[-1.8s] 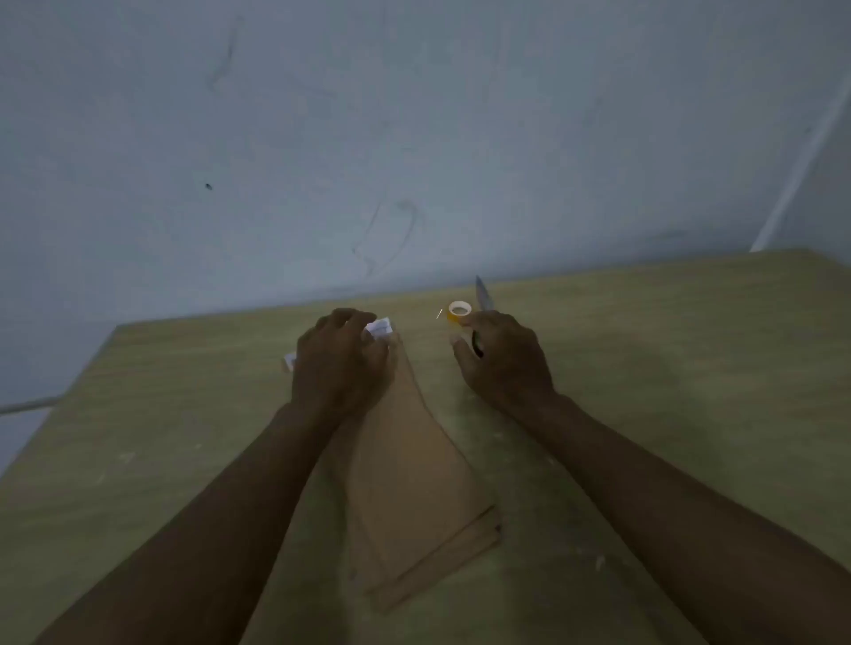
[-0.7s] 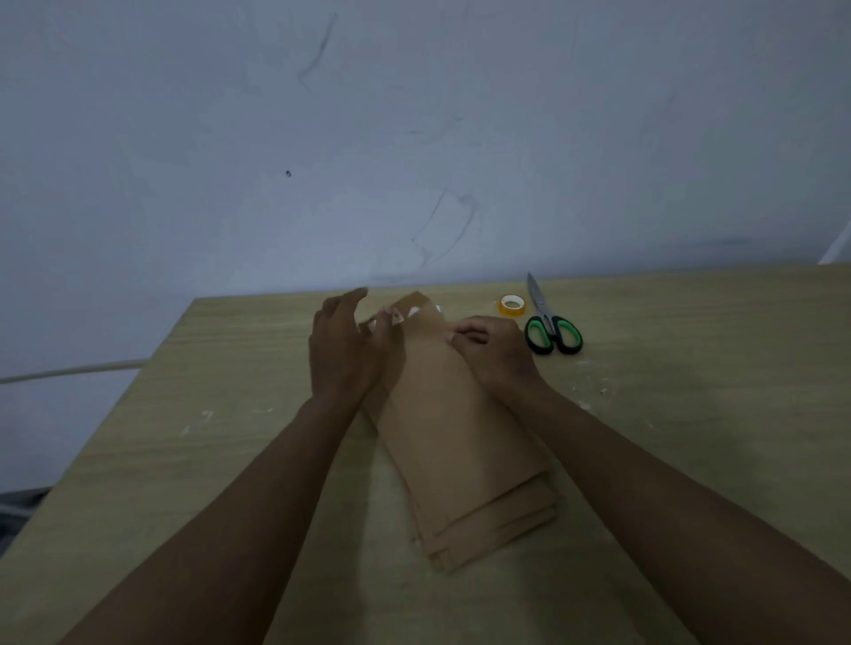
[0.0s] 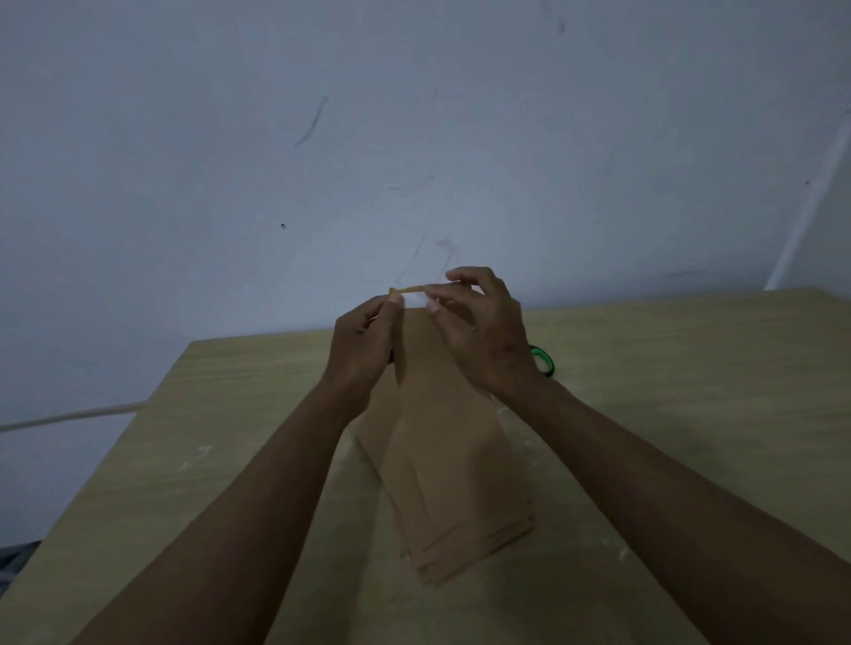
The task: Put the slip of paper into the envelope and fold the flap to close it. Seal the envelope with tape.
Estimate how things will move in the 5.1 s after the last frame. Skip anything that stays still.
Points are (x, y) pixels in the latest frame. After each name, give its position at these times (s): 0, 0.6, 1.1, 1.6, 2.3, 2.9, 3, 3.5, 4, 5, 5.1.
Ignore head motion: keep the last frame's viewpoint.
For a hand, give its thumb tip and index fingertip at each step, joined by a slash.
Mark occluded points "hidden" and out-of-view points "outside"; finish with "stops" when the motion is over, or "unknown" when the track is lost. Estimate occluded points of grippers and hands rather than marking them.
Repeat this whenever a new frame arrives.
brown paper envelope: (455, 412) (436, 416) (423, 375) (399, 369) (413, 372) (447, 385) (447, 391) (496, 417) (594, 501) (571, 522) (571, 522)
white paper slip: (415, 301) (424, 296) (412, 255) (396, 263) hidden hidden hidden hidden hidden hidden hidden
left hand: (397, 296)/(415, 314) (398, 284)/(424, 293) (388, 239)/(416, 256) (376, 235)/(382, 279) (381, 243)/(405, 262) (408, 251)/(431, 266) (408, 259)/(432, 266) (490, 304)/(483, 295) (547, 390)/(546, 384) (476, 339)/(478, 328) (474, 335)/(474, 323)
right hand: (436, 301)/(432, 289) (424, 301)/(425, 289) (421, 260)/(422, 249) (422, 264)/(422, 273) (405, 279)/(410, 276) (450, 283)/(456, 235) (459, 283)/(468, 238) (513, 297)/(509, 296) (575, 382)/(573, 373) (495, 330)/(496, 331) (493, 322)/(495, 322)

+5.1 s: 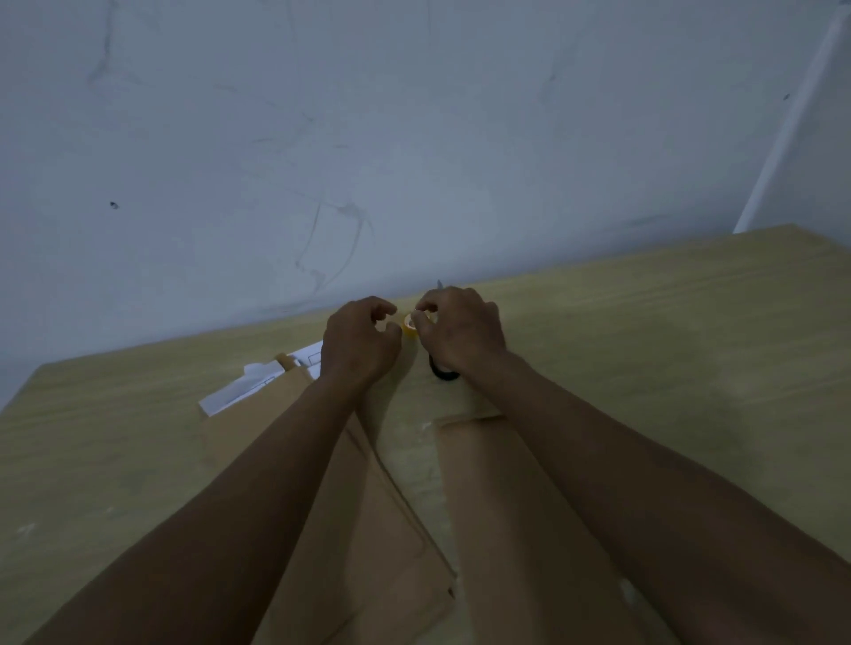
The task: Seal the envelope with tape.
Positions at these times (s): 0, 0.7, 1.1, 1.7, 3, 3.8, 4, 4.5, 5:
yellow tape roll: (412, 324) (408, 312) (446, 307) (494, 360) (493, 409) (488, 425) stops
left hand: (392, 326)/(392, 310) (373, 303)/(396, 298) (408, 307)/(427, 307) (457, 374)/(454, 361) (442, 412)/(441, 420) (443, 431)/(435, 433) (442, 430)/(432, 425) (441, 431)/(432, 428) (434, 432)/(450, 419)
right hand: (414, 308)/(419, 305) (411, 307)/(414, 301) (456, 296)/(453, 289) (503, 349)/(505, 339) (499, 403)/(476, 385) (490, 412)/(471, 394) (491, 415)/(472, 395) (492, 417)/(470, 396) (490, 413)/(469, 389)

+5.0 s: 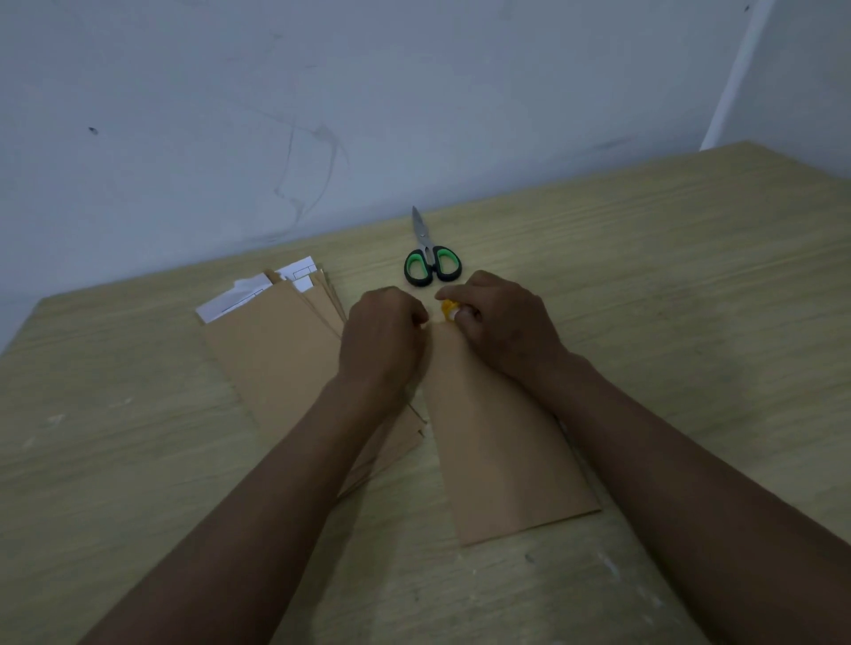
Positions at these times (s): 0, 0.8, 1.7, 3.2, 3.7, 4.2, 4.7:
yellow tape roll: (451, 309) (470, 306) (495, 302) (518, 293) (515, 294) (518, 293) (528, 289)
left hand: (408, 326)/(423, 317) (438, 300)/(414, 322) (456, 324)/(452, 336) (494, 328)/(468, 335) (495, 329)/(481, 323) (505, 333)/(483, 318) (513, 338)/(489, 318)
right hand: (457, 307)/(438, 289) (477, 308)/(467, 292) (505, 299)/(489, 276) (528, 286)/(519, 267) (524, 285)/(515, 266) (530, 284)/(526, 267) (535, 283)/(525, 264)

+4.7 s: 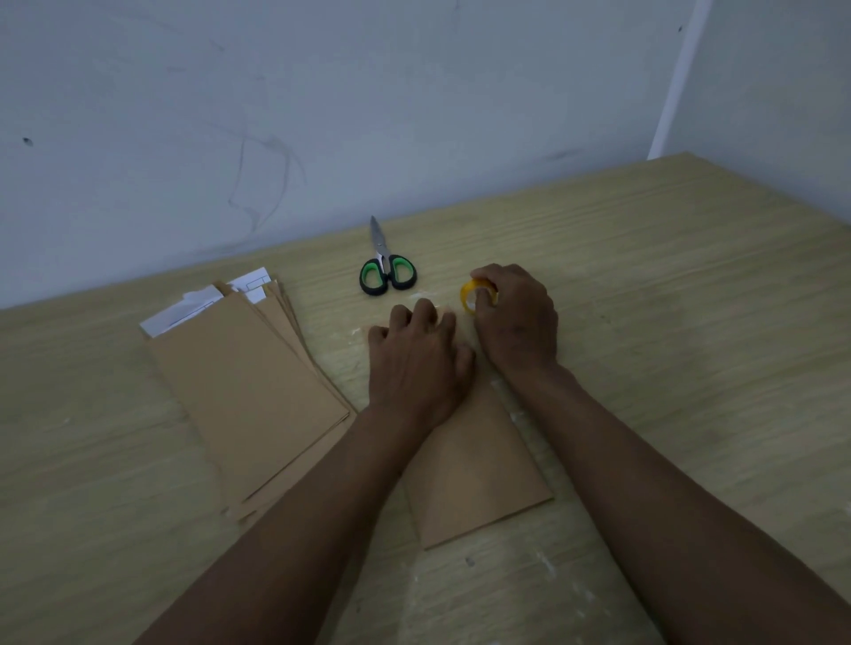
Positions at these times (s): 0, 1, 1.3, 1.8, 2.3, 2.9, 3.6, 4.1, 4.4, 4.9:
brown paper envelope: (452, 430) (452, 430) (450, 432) (438, 433) (440, 428) (420, 365) (413, 350) stops
yellow tape roll: (477, 295) (463, 283) (435, 281) (391, 300) (389, 291) (358, 255) (341, 252) (350, 255) (350, 254) (353, 245)
green and black scissors: (383, 261) (383, 261) (383, 261) (386, 258) (412, 265) (438, 267) (418, 299) (407, 293) (409, 291) (418, 285)
left hand: (462, 343)/(442, 324) (450, 299)/(433, 279) (433, 292)/(428, 284) (397, 308)/(387, 300) (396, 289)/(381, 293) (359, 252)/(349, 256) (342, 246)/(334, 255) (349, 246)/(342, 254) (352, 245)/(345, 256) (350, 238)/(345, 248)
right hand: (483, 289)/(474, 271) (470, 278)/(459, 256) (442, 277)/(429, 260) (379, 259)/(395, 259) (404, 270)/(433, 253) (424, 286)/(436, 258) (419, 309)/(420, 288) (408, 302)/(408, 279) (405, 299)/(406, 278) (404, 288)/(411, 277)

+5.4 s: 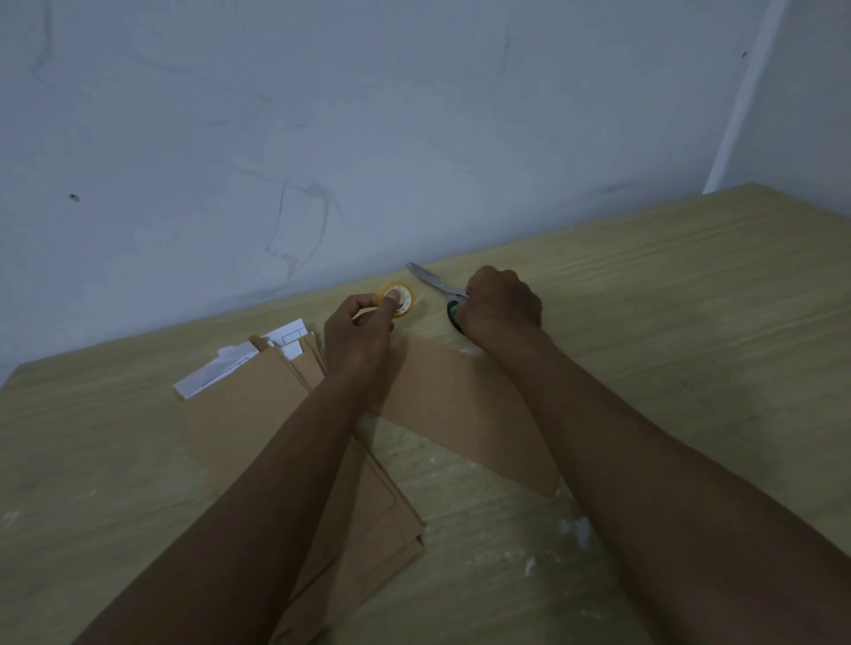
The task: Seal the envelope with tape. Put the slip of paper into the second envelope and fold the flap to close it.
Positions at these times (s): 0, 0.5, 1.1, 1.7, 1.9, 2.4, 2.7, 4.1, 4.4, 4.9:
brown paper envelope: (463, 406) (463, 406) (463, 406) (463, 406) (463, 406) (463, 406) (466, 412) (645, 339) (642, 333) (642, 333)
brown paper envelope: (257, 423) (257, 423) (257, 423) (257, 423) (257, 423) (257, 423) (257, 423) (257, 423) (257, 423) (255, 505)
yellow tape roll: (395, 299) (381, 296) (367, 301) (369, 305) stops
left hand: (394, 290)/(389, 303) (378, 285)/(381, 304) (374, 287)/(348, 310) (369, 299)/(350, 296) (373, 297)/(350, 296) (398, 344)/(366, 320) (405, 380)/(376, 338) (559, 293)/(534, 258) (408, 308)/(389, 288) (239, 397)/(197, 376)
right hand: (458, 300)/(475, 292) (402, 302)/(395, 285) (383, 304)/(401, 282) (386, 294)/(398, 281) (392, 296)/(408, 279) (410, 352)/(428, 322) (413, 393)/(438, 348) (618, 295)/(620, 273) (465, 301)/(469, 283) (255, 398)/(308, 361)

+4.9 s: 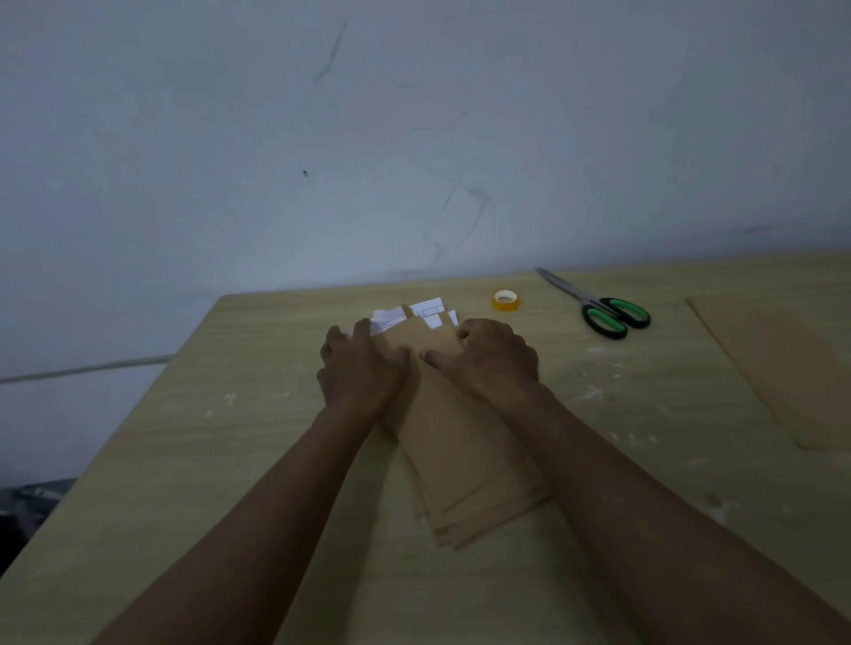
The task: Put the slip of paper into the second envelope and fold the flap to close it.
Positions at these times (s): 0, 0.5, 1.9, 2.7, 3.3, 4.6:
brown paper envelope: (441, 419) (374, 429) (460, 342) (451, 299) (447, 296) (496, 329)
white paper slip: (383, 323) (356, 333) (447, 219) (437, 183) hidden hidden
left hand: (402, 346)/(369, 324) (339, 352)/(334, 331) (404, 218)/(420, 230) (418, 168)/(436, 177) (408, 163)/(425, 185) (453, 181)/(463, 209)
right hand: (421, 348)/(457, 331) (395, 370)/(404, 347) (478, 221)/(479, 210) (457, 176)/(459, 190) (443, 199)/(465, 224) (500, 219)/(500, 189)

